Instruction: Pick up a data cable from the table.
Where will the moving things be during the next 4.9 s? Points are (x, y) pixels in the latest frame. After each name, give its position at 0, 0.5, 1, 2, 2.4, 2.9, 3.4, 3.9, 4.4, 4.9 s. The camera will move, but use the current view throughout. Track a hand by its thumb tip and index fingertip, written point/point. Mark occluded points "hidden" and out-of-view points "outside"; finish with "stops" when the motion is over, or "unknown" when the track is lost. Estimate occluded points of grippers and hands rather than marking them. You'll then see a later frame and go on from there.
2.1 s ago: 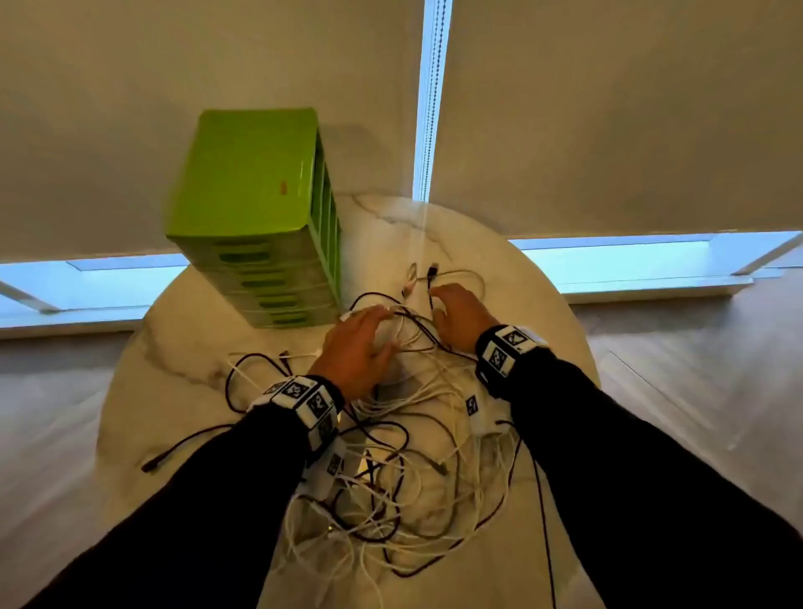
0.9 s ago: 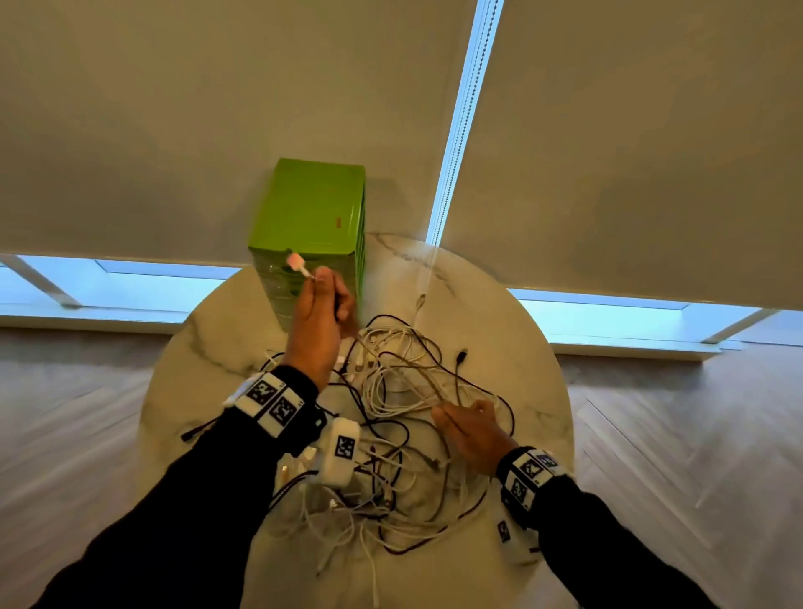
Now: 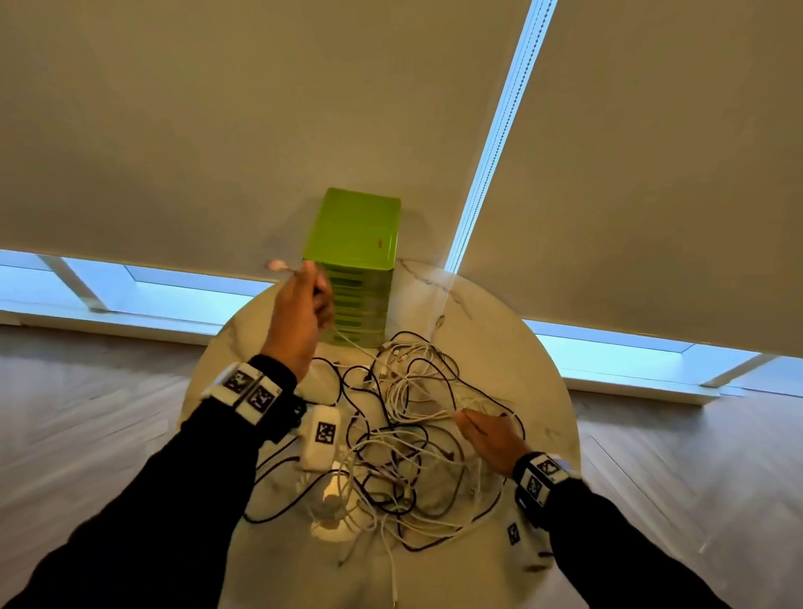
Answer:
pale cable with pink plug: (351, 344) (388, 352) (430, 349) (556, 504) (586, 481) (454, 429) (423, 450) (433, 504) (469, 544) (396, 451)
black USB cable: hidden hidden hidden hidden hidden hidden hidden (460, 449) (435, 375) (411, 409)
left hand: (308, 263)/(323, 291) (376, 322)/(399, 339) (405, 306)/(418, 314) (566, 425)/(579, 460) (504, 363)/(523, 386) (465, 343)/(492, 339) (426, 377)/(440, 397) (429, 392)/(442, 407) (431, 368)/(431, 374) (395, 359)/(407, 393)
right hand: (453, 412)/(466, 436) (401, 380)/(409, 407) (470, 409)/(473, 417) (530, 545)/(545, 475) (596, 510)/(588, 525) (453, 465)/(442, 468) (473, 432)/(467, 433) (456, 412)/(462, 421) (447, 389)/(445, 385) (415, 428)/(412, 446)

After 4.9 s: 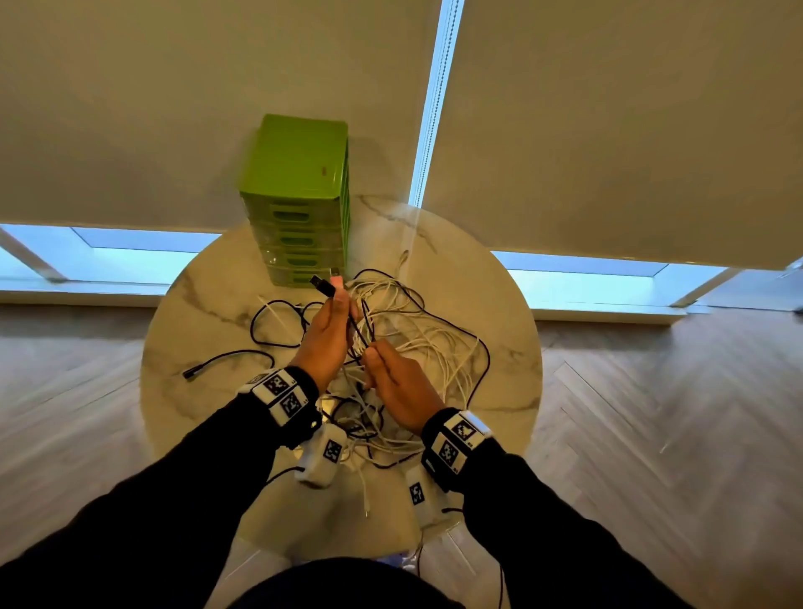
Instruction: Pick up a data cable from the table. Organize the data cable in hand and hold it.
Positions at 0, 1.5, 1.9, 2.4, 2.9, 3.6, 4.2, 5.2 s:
pale cable with pink plug: (348, 374) (287, 316) (373, 297) (467, 407) (494, 468) (485, 411) (434, 348) (358, 326)
black USB cable: (360, 333) (355, 303) (393, 295) (501, 379) (507, 450) (486, 425) (440, 352) (400, 362)
left hand: (339, 285)/(356, 319) (241, 195)/(264, 221) (372, 273)/(385, 309) (501, 304)/(493, 336) (531, 363)/(532, 391) (499, 325)/(507, 346) (395, 259)/(398, 283) (352, 251)/(354, 272)
right hand: (367, 352)/(367, 370) (414, 337)/(415, 350) (407, 297)/(418, 322) (539, 382)/(535, 402) (498, 485)/(503, 435) (498, 472)/(527, 400) (471, 353)/(475, 392) (411, 293)/(418, 302)

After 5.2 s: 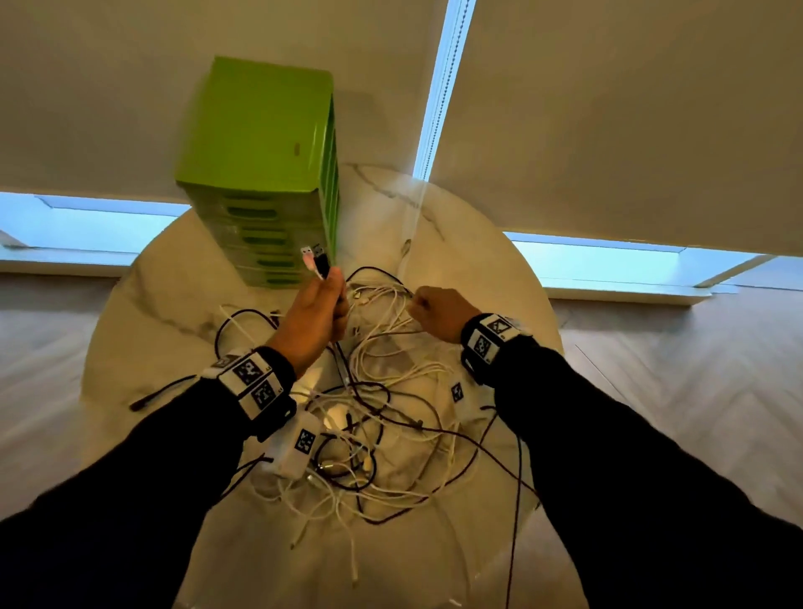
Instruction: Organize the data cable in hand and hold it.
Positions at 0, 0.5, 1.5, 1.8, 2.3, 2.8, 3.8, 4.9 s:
pale cable with pink plug: (341, 370) (345, 368) (355, 407) (327, 441) (265, 468) (297, 438) (259, 436) (235, 447)
black USB cable: (395, 421) (380, 410) (367, 443) (349, 463) (322, 508) (329, 490) (272, 443) (255, 463)
white USB cable: (403, 257) (399, 257) (364, 346) (342, 393) (341, 390) (310, 372) (285, 382) (288, 376)
left hand: (335, 267)/(337, 297) (349, 283)/(348, 310) (364, 327)/(374, 342) (294, 339)/(322, 365) (242, 306)/(256, 350) (267, 304)/(313, 327) (199, 291)/(222, 323) (201, 293)/(217, 303)
right hand: (412, 305)/(420, 315) (389, 271)/(405, 273) (365, 369)/(367, 367) (365, 409)/(370, 426) (400, 385)/(417, 409) (321, 418)/(339, 452) (322, 424)/(343, 459) (342, 421)/(357, 452)

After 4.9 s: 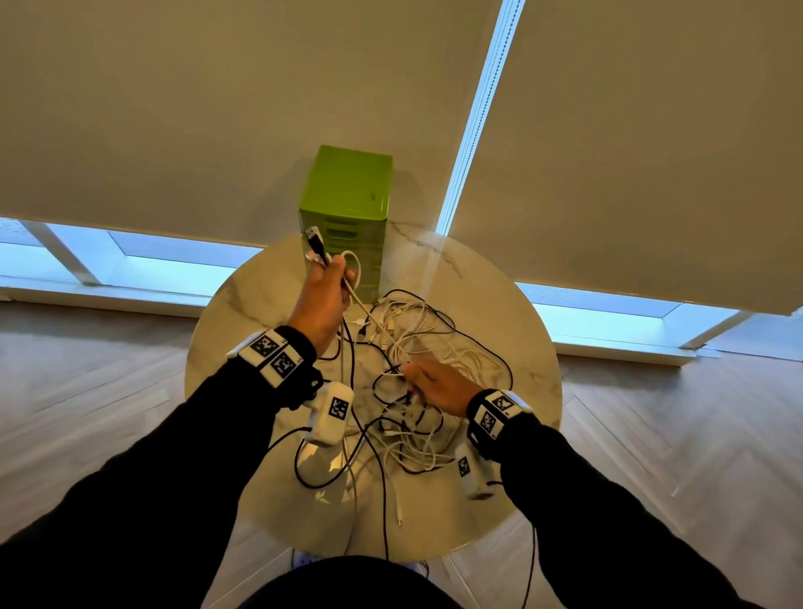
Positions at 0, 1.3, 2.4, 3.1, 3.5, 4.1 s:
pale cable with pink plug: (341, 358) (519, 425) (467, 390) (469, 395) (492, 399) (474, 362)
black USB cable: (353, 370) (525, 436) (469, 411) (476, 417) (503, 402) (479, 361)
white USB cable: (374, 320) (615, 444) (545, 419) (536, 426) (495, 397) (468, 361)
left hand: (336, 257)/(347, 261) (566, 343)/(569, 374) (488, 298)/(495, 318) (492, 305)/(505, 325) (529, 304)/(525, 323) (421, 248)/(434, 263)
right hand: (402, 364)/(411, 388) (588, 495)/(596, 477) (583, 483)/(584, 449) (557, 441)/(558, 452) (459, 428)/(449, 421) (496, 436)/(501, 437)

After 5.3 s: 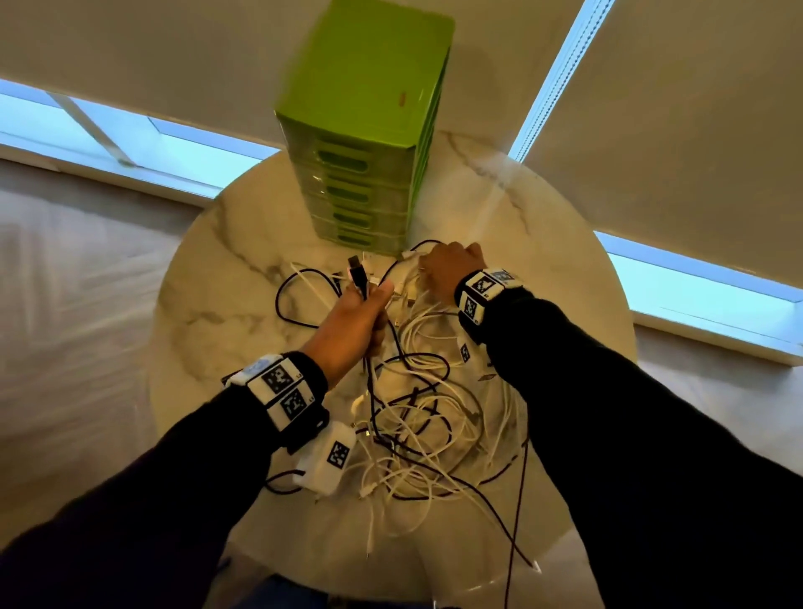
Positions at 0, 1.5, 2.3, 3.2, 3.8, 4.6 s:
pale cable with pink plug: (368, 383) (352, 424) (336, 404) (323, 399) (288, 348) (268, 495)
black USB cable: (374, 408) (380, 455) (348, 414) (334, 400) (297, 348) (286, 542)
white USB cable: (376, 396) (363, 444) (339, 396) (326, 391) (284, 348) (261, 546)
white USB cable: (412, 255) (381, 352) (358, 298) (388, 265) (372, 299) (416, 357)
left hand: (386, 280)/(374, 306) (288, 268)/(337, 298) (341, 268)/(364, 278) (354, 266)/(379, 303) (271, 181)/(315, 200) (432, 306)/(433, 350)
right hand: (429, 273)/(428, 273) (404, 374)/(429, 401) (369, 317)/(358, 324) (397, 284)/(402, 315) (435, 367)/(442, 397) (420, 347)/(415, 362)

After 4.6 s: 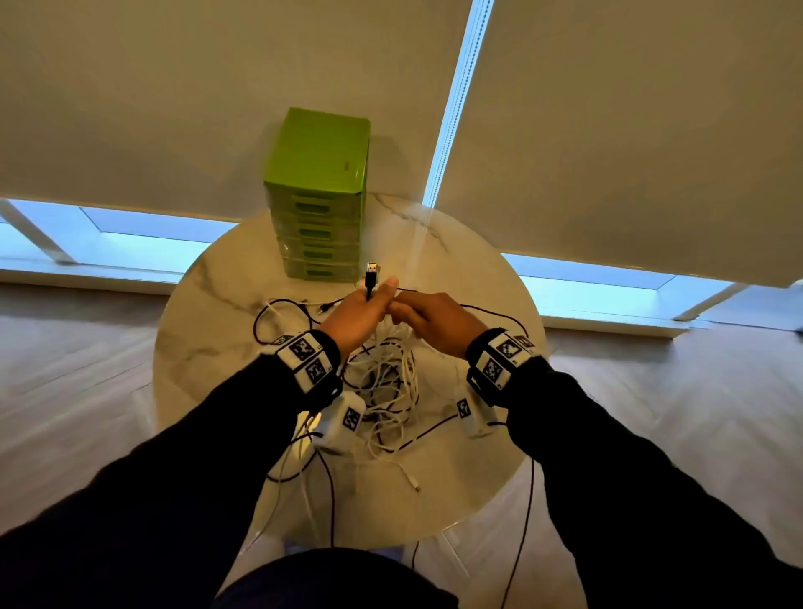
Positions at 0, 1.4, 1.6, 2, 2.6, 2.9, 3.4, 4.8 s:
pale cable with pink plug: (304, 433) (458, 392) (485, 425) (500, 439) (499, 410) (498, 412) (486, 406) (456, 336)
black USB cable: (324, 465) (465, 395) (494, 426) (507, 444) (508, 415) (509, 417) (501, 411) (460, 337)
white USB cable: (305, 471) (475, 407) (561, 378) (563, 403) (563, 369) (557, 365) (521, 355) (450, 335)
white USB cable: (391, 314) (538, 376) (586, 420) (558, 443) (621, 370) (575, 407) (538, 383) (452, 340)
left hand: (396, 274)/(402, 309) (506, 302)/(512, 320) (545, 341)/(546, 356) (564, 359)/(567, 374) (560, 316)/(566, 339) (536, 321)/(548, 343) (520, 302)/(529, 327) (441, 233)/(417, 227)
right hand: (393, 305)/(391, 320) (564, 449)/(554, 434) (534, 457)/(570, 418) (562, 438)/(590, 447) (639, 388)/(632, 402) (589, 479)/(599, 455) (546, 400)/(546, 420) (474, 438)/(477, 415)

